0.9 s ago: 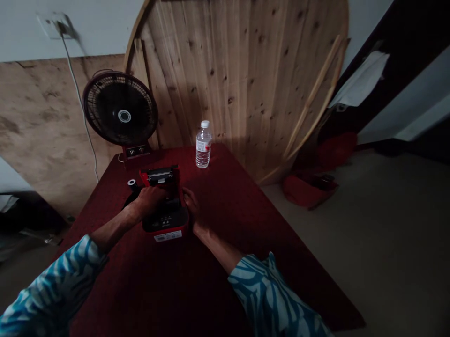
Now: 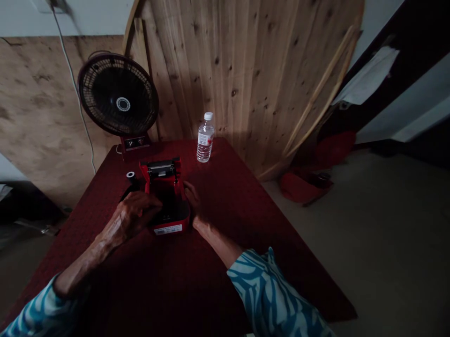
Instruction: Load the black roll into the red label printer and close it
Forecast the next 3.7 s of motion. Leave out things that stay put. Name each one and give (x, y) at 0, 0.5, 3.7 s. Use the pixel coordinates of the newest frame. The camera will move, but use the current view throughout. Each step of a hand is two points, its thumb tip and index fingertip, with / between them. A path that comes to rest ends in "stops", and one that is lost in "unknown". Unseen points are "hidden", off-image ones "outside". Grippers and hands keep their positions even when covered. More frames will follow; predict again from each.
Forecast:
left hand: (159, 208)/(161, 207) (156, 227)/(164, 227) unknown

